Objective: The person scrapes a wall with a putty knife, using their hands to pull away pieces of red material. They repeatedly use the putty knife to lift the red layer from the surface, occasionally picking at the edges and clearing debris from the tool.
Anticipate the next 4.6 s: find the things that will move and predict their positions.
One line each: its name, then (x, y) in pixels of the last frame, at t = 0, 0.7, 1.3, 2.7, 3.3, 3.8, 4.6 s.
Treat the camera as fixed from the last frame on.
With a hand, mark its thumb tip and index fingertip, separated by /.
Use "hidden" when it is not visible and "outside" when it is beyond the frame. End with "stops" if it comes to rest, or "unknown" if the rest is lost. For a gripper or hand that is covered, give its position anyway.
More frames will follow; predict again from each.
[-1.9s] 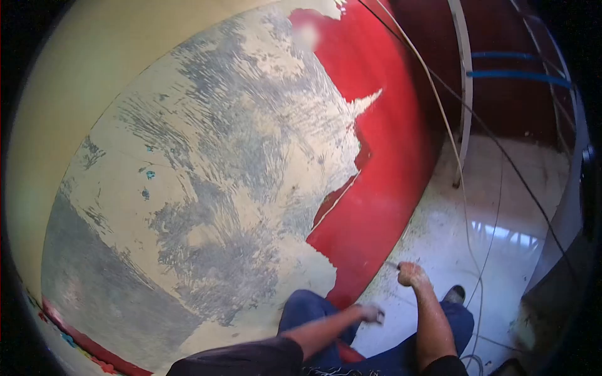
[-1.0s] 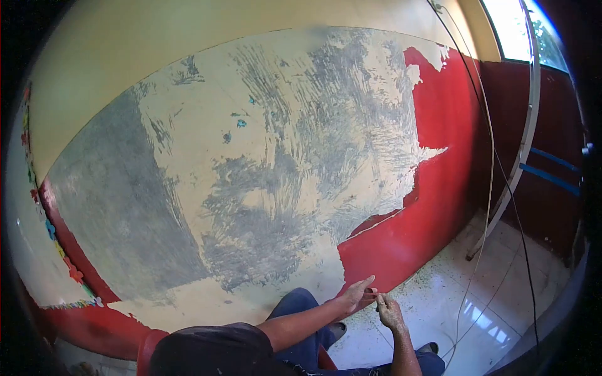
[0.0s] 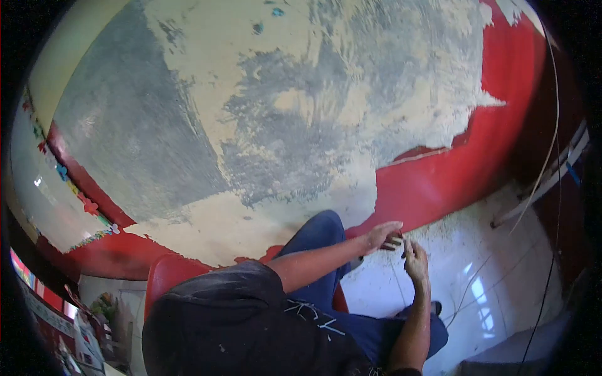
putty knife with green handle: (404, 242) (416, 243) (450, 245) (395, 183) (384, 181) (376, 177) (374, 174)
left hand: (399, 222)/(403, 234) (405, 223)/(407, 228) (431, 214)/(432, 224) (387, 169)/(405, 181) (385, 171)/(394, 182) (382, 176)/(388, 181) (381, 176)/(383, 179)
right hand: (407, 240)/(405, 251) (425, 237)/(411, 254) (464, 241)/(449, 239) (393, 194)/(401, 181) (381, 195)/(390, 179) (378, 203)/(389, 188) (369, 200)/(375, 189)

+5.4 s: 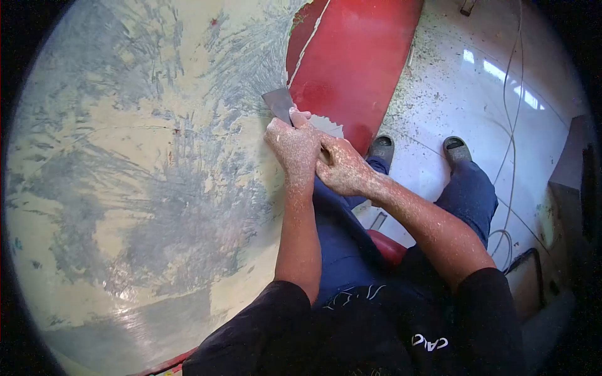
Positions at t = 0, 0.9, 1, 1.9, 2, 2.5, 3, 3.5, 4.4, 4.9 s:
putty knife with green handle: (283, 110) (284, 111) (284, 104) (295, 95) (291, 98) (301, 76) (305, 62) (306, 39) (309, 38) (309, 32)
left hand: (294, 111)/(303, 115) (296, 110)/(305, 118) (297, 108)/(305, 114) (303, 96)/(314, 102) (302, 96)/(312, 101) (312, 77)/(320, 88) (316, 61)/(325, 70) (318, 37)/(326, 49) (321, 42)/(331, 51) (321, 33)/(330, 39)
right hand: (313, 155)/(305, 138) (315, 156)/(307, 139) (315, 153)/(309, 137) (319, 141)/(313, 123) (320, 137)/(313, 117) (323, 125)/(320, 101) (329, 108)/(325, 88) (330, 81)/(327, 61) (338, 75)/(331, 60) (339, 68)/(331, 53)

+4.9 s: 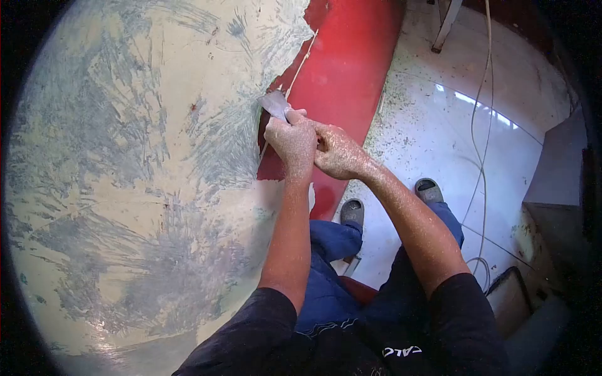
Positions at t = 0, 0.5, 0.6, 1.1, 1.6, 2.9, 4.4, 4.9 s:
putty knife with green handle: (278, 109) (280, 104) (278, 101) (281, 96) (282, 92) (340, 134) (396, 183) (293, 186)
left hand: (289, 109)/(298, 113) (291, 103)/(300, 109) (288, 99)/(297, 104) (295, 98)/(301, 102) (292, 100)/(300, 107) (390, 194)/(389, 182) (340, 161)/(338, 161) (278, 159)/(295, 156)
right hand: (304, 147)/(298, 130) (308, 142)/(302, 127) (302, 134)/(296, 119) (311, 133)/(303, 119) (312, 137)/(303, 122) (337, 147)/(328, 127) (389, 186)/(394, 178) (290, 207)/(298, 173)

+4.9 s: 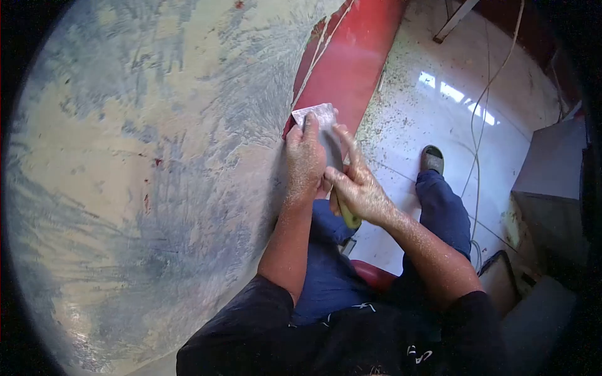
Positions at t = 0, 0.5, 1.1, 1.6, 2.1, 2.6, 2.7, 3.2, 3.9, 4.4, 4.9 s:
putty knife with green handle: (330, 149) (335, 138) (329, 142) (313, 139) (313, 138) (310, 130) (311, 128) (312, 122) (314, 121) (343, 104) (321, 120)
left hand: (313, 113)/(331, 113) (291, 113)/(345, 108) (312, 119)/(331, 125) (316, 124)/(321, 131) (318, 124)/(321, 133) (315, 120)/(318, 127) (317, 122)/(320, 129) (316, 113)/(320, 123) (320, 104)/(321, 120) (346, 105)/(359, 99) (323, 118)/(337, 132)
right hand: (329, 174)/(336, 134) (342, 156)/(335, 130) (341, 173)/(330, 147) (328, 173)/(318, 146) (329, 178)/(319, 155) (329, 173)/(318, 151) (330, 173)/(320, 150) (331, 161)/(320, 137) (337, 159)/(324, 135) (368, 139)/(370, 103) (347, 160)/(329, 176)

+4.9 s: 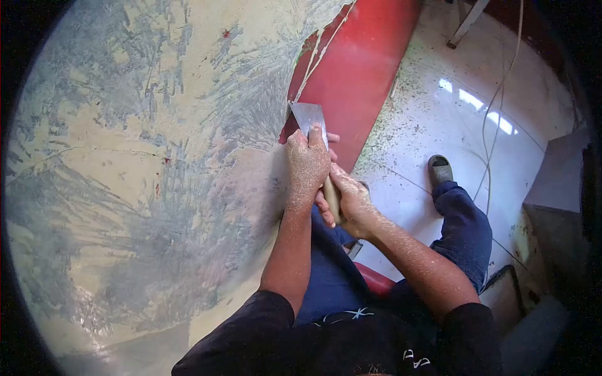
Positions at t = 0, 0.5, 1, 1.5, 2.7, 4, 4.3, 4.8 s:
putty knife with green handle: (313, 127) (316, 131) (312, 124) (322, 99) (322, 102) (344, 86) (322, 129) (315, 124)
left hand: (315, 125)/(330, 138) (314, 127)/(316, 133) (312, 127)/(325, 138) (320, 100)/(333, 119) (319, 101)/(334, 115) (342, 81)/(360, 102) (322, 129)/(339, 146) (313, 124)/(334, 141)
right hand: (335, 164)/(318, 178) (329, 170)/(318, 193) (333, 167)/(323, 191) (337, 138)/(322, 164) (343, 141)/(332, 167) (363, 127)/(353, 151) (342, 172)/(328, 197) (332, 170)/(325, 190)

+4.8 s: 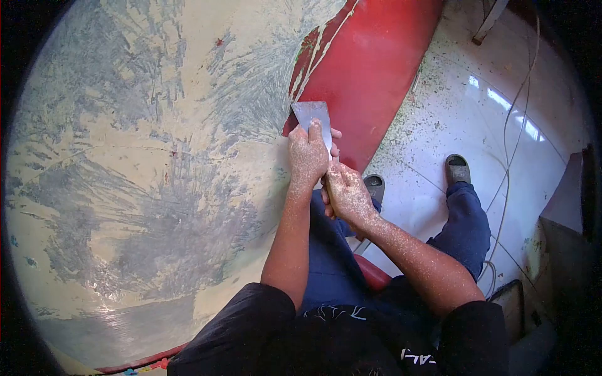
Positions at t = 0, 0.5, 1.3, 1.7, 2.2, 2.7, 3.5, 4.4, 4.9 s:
putty knife with green handle: (315, 119) (328, 112) (317, 114) (316, 110) (316, 109) (316, 108) (320, 108) (320, 95) (322, 93)
left hand: (313, 120)/(335, 136) (332, 114)/(349, 127) (318, 112)/(340, 125) (317, 111)/(338, 125) (319, 116)/(340, 131) (318, 111)/(340, 122) (322, 104)/(342, 115) (323, 98)/(338, 101) (325, 96)/(339, 99)
right hand: (329, 165)/(323, 183) (348, 152)/(339, 170) (340, 151)/(336, 171) (338, 153)/(336, 171) (337, 152)/(336, 172) (337, 150)/(335, 171) (341, 149)/(340, 172) (342, 144)/(337, 165) (343, 133)/(339, 157)

